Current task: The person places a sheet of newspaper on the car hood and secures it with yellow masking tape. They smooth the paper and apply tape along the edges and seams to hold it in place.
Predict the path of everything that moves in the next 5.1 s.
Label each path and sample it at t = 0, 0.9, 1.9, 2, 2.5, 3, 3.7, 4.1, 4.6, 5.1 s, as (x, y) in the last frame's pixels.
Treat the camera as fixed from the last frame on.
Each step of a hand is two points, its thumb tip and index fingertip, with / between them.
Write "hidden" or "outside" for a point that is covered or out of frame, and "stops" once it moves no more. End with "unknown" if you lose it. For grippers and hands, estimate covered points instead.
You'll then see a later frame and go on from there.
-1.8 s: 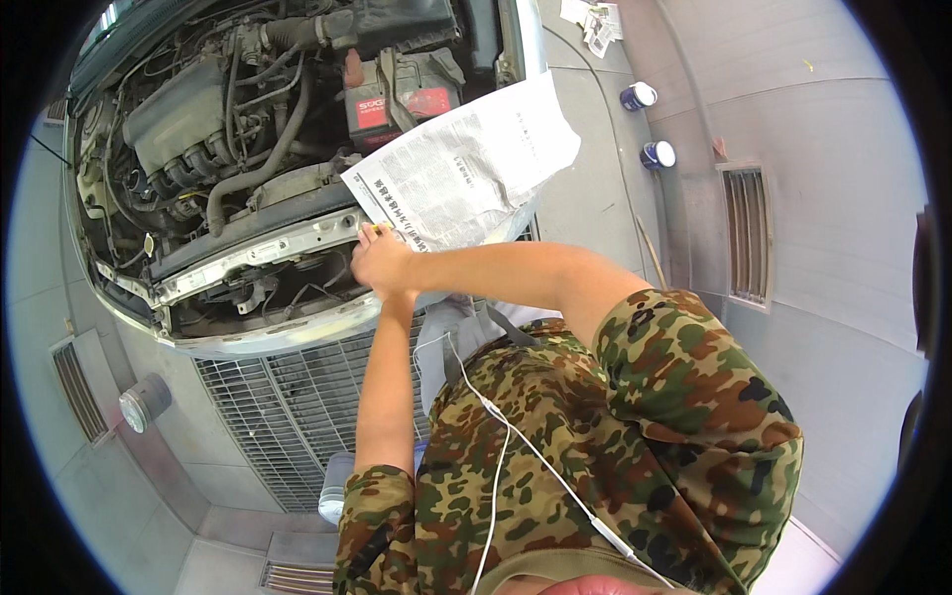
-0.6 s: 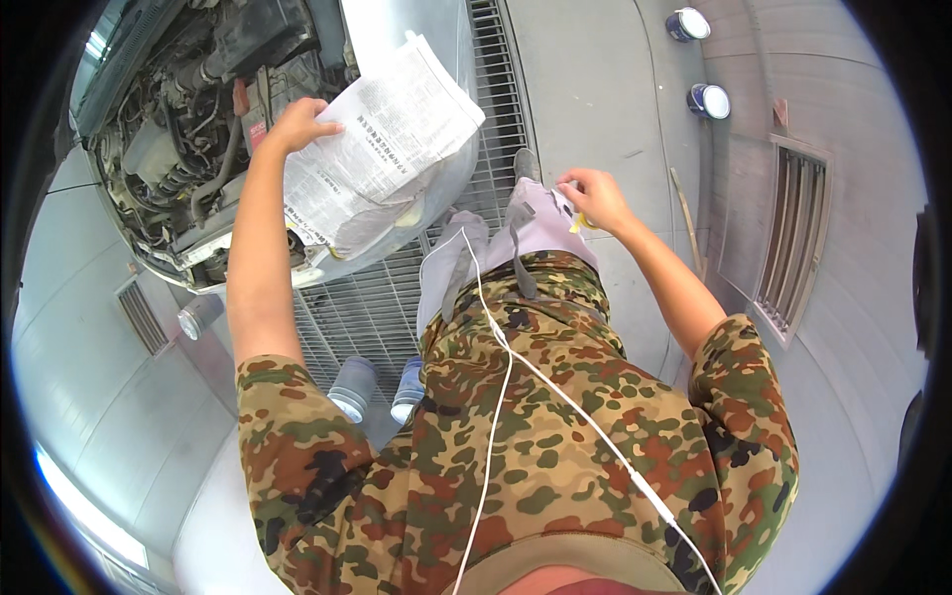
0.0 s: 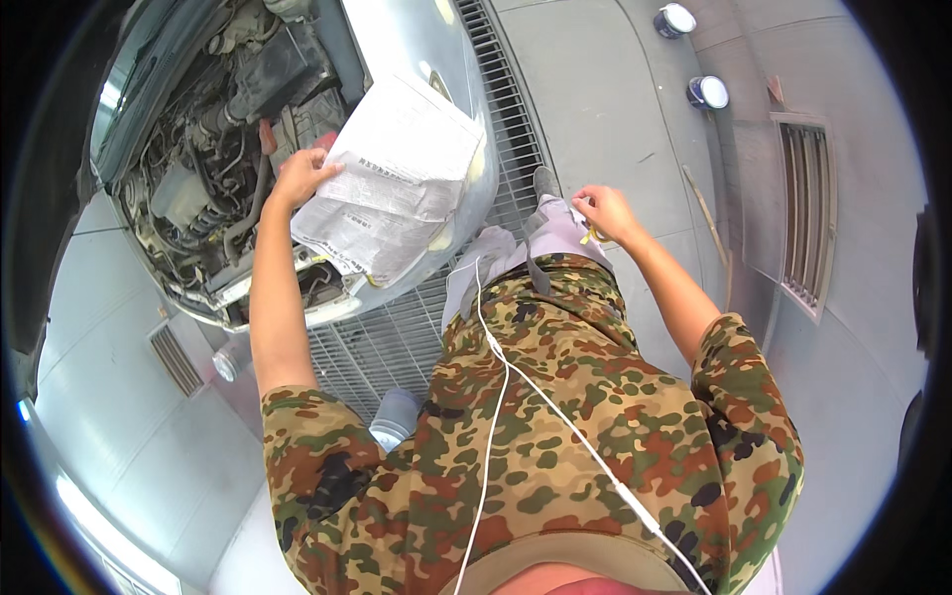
newspaper sheet: (390, 181) (412, 163) (366, 179) (369, 178) (403, 159) (440, 149) (407, 153) (407, 158) (401, 126) (390, 131)
yellow masking tape roll: (588, 235) (587, 246) (536, 242) (531, 241) hidden hidden hidden hidden (479, 151) (476, 140)
left hand: (343, 167)/(333, 172) (412, 78)/(400, 84) (411, 200)/(433, 174) (424, 193)/(439, 164) (479, 111)/(486, 100) (527, 104)/(538, 92) (464, 106)/(465, 98) (484, 129)/(503, 123) (436, 164)/(472, 138) (439, 149)/(462, 110)
right hand: (575, 203)/(575, 204) (581, 213)/(581, 215) (528, 208)/(525, 211) (521, 207)/(520, 209) (450, 192)/(464, 150) (473, 165)/(473, 136) (462, 173)/(466, 173) (460, 157)/(466, 152) (457, 144)/(460, 115) (454, 117)/(453, 107)

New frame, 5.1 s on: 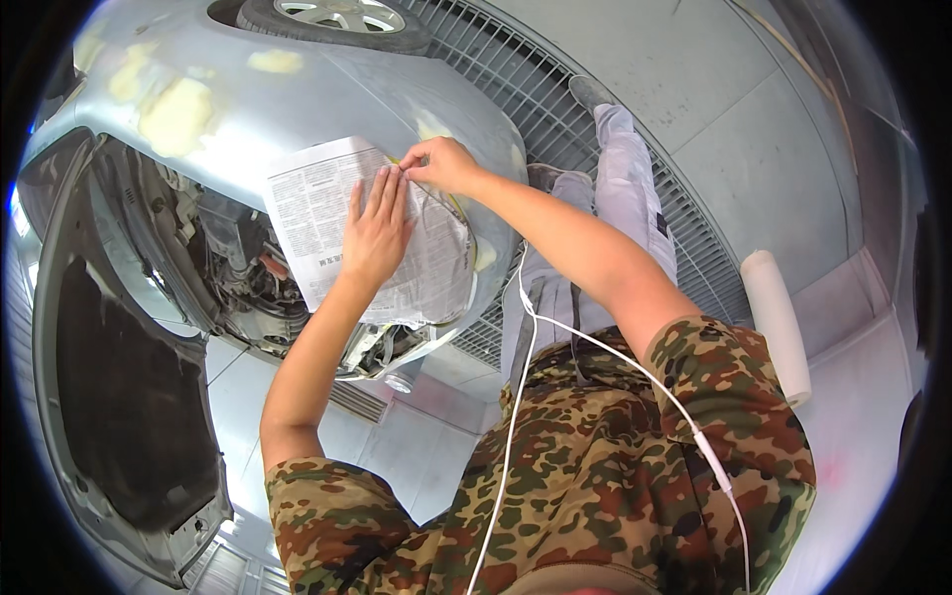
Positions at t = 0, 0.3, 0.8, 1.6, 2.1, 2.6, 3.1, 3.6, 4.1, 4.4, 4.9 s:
newspaper sheet: (361, 234) (360, 230) (360, 231) (358, 231) (359, 233) (365, 233) (384, 237) (380, 238) (367, 238) (370, 241) (373, 233)
yellow masking tape roll: (438, 183) (433, 178) (444, 176) (461, 216) (471, 240) (459, 198) (503, 226) hidden hidden hidden (415, 194)
left hand: (409, 223)/(401, 178) (406, 224)/(403, 183) (403, 229)/(408, 205) (398, 218)/(389, 178) (417, 208)/(385, 161) (402, 178)/(373, 142) (391, 152)/(362, 116) (374, 144)/(347, 113) (356, 166)/(358, 142) (367, 171)/(368, 150) (370, 162)/(369, 143)
right hand: (404, 178)/(400, 166) (392, 178)/(394, 170) (400, 189)/(398, 180) (390, 175)/(396, 165) (438, 249)/(442, 250) (413, 191)/(426, 203) (462, 218)/(473, 222) (430, 198)/(400, 176) (413, 200)/(387, 175) (407, 192)/(389, 170) (390, 172)/(395, 156)

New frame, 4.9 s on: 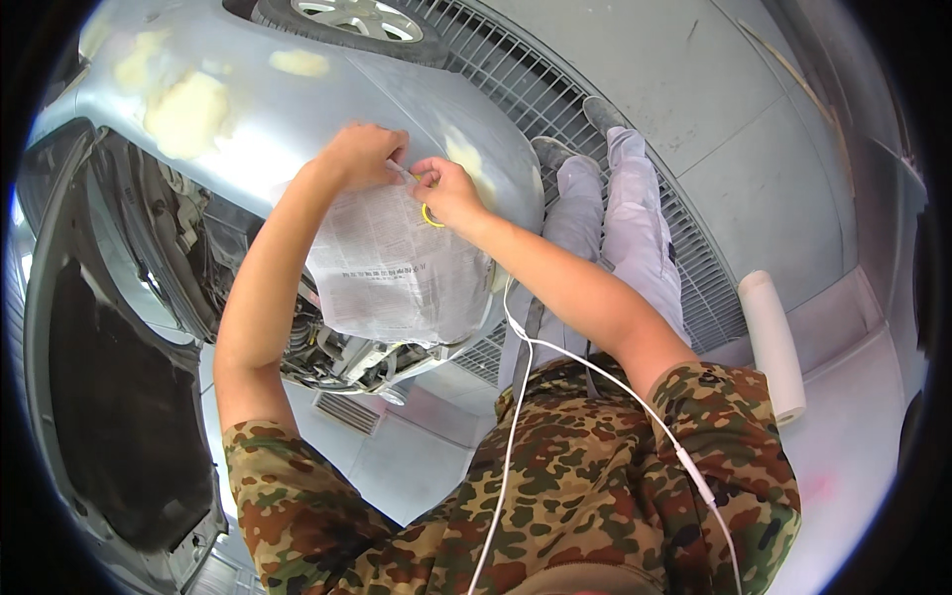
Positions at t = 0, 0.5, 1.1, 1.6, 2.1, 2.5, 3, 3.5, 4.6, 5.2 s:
yellow masking tape roll: (433, 214) (430, 209) (426, 211) (426, 211) (427, 210) (438, 214) (437, 207) (432, 205) (420, 199) (425, 184)
left hand: (390, 180)/(390, 160) (390, 170)/(397, 159) (391, 171)/(389, 163) (388, 168)/(378, 165) (384, 168)/(371, 166) (378, 169)/(368, 166) (374, 179)/(381, 165) (381, 175)/(376, 171) (370, 174)/(359, 171) (356, 164)/(352, 150)
right hand: (408, 191)/(413, 175) (413, 179)/(415, 170) (406, 180)/(405, 167) (404, 177)/(406, 174) (402, 178)/(406, 179) (409, 186)/(418, 183) (405, 189)/(410, 183) (404, 186)/(405, 181) (389, 186)/(390, 181) (385, 185)/(392, 176)

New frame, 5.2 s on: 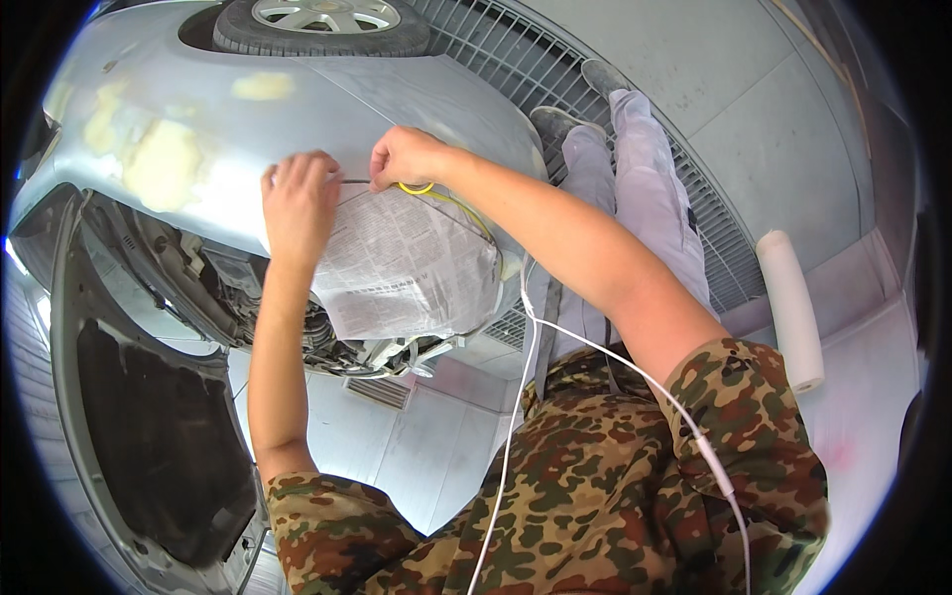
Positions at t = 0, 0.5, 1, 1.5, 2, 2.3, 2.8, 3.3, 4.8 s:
newspaper sheet: (390, 262) (385, 261) (392, 259) (396, 250) (391, 265) (401, 252) (414, 225) (404, 232) (378, 254)
yellow masking tape roll: (415, 184) (433, 178) (466, 178) (459, 152) hidden hidden hidden hidden hidden
left hand: (338, 179)/(331, 166) (400, 238)/(381, 192) (414, 228)/(388, 185) (426, 214)/(398, 177) (539, 215)/(536, 216) (707, 41)/(702, 57) unknown
right hand: (374, 192)/(380, 181) (387, 188)/(396, 176) (421, 188)/(427, 176) (423, 170)/(431, 158) (416, 179)/(415, 164) (406, 161)/(399, 146) (382, 140)/(372, 123) (369, 145)/(356, 131) (354, 161)/(337, 136)

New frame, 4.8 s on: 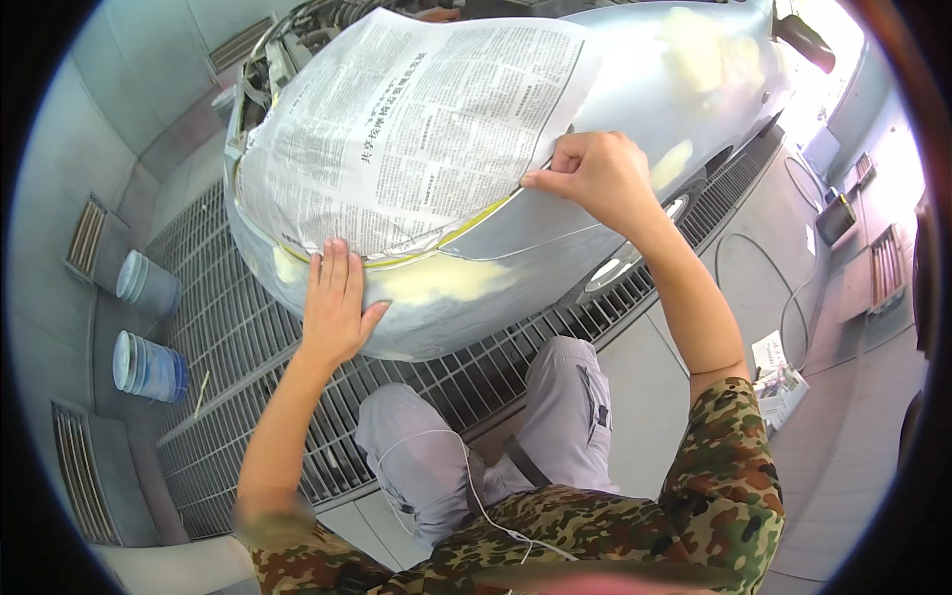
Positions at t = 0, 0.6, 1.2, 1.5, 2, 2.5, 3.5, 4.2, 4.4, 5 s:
newspaper sheet: (414, 131) (408, 121) (418, 154) (402, 158) (403, 160) (398, 167) (397, 167) (405, 161) (392, 165) (394, 174)
left hand: (383, 306)/(353, 252) (447, 223)/(460, 164) (404, 218)/(398, 161) (351, 289)/(299, 256) (355, 271)/(335, 251) (350, 247)/(333, 238) (352, 258)/(344, 252) (356, 246)/(295, 162) (335, 251)/(293, 230) (405, 266)/(401, 261)
right hand: (536, 181)/(574, 185) (532, 181)/(563, 181) (463, 201)/(461, 211) (454, 197)/(461, 205) (459, 195)/(461, 202) (469, 197)/(471, 207) (468, 193)/(473, 205) (472, 192)/(475, 202) (471, 196)/(475, 206) (454, 192)/(457, 201)

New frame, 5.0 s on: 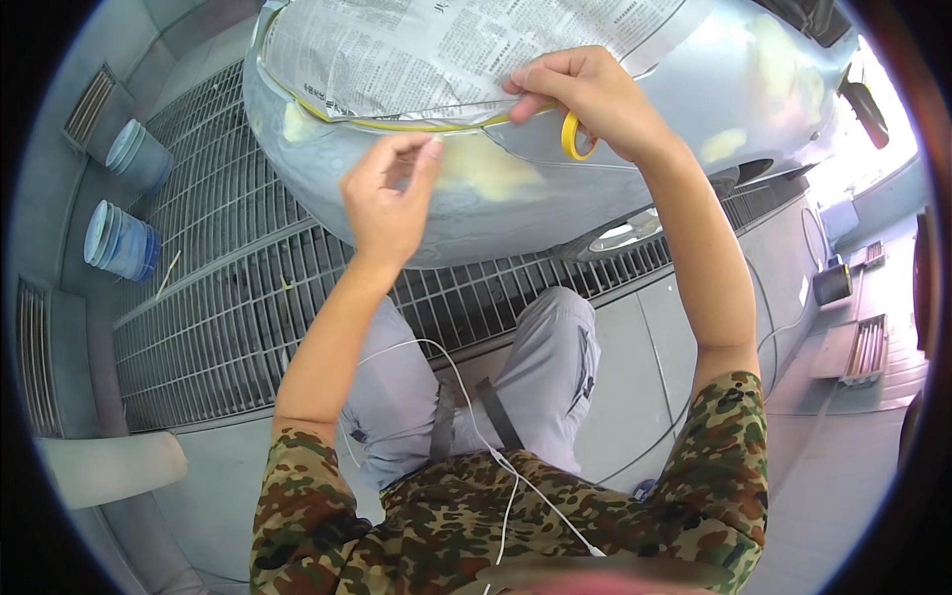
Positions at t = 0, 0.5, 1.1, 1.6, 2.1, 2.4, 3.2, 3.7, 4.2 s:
yellow masking tape roll: (577, 135) (569, 139) (558, 141) (564, 137) (565, 138) (563, 136) (575, 143) (571, 136) (574, 127)
left hand: (435, 145)/(431, 139) (556, 153)/(573, 157) (555, 167)/(551, 153) (523, 162)/(523, 157) (533, 132)/(577, 178) (536, 135)/(561, 165) (400, 151)/(390, 153) (332, 147)/(328, 140) (335, 117)/(333, 116)
right hand: (520, 77)/(514, 93) (513, 71)/(508, 83) (505, 73)/(506, 88) (512, 76)/(511, 87) (515, 72)/(516, 89) (516, 73)/(517, 90) (524, 94)/(530, 110) (523, 129)/(529, 128) (532, 142)/(526, 137)

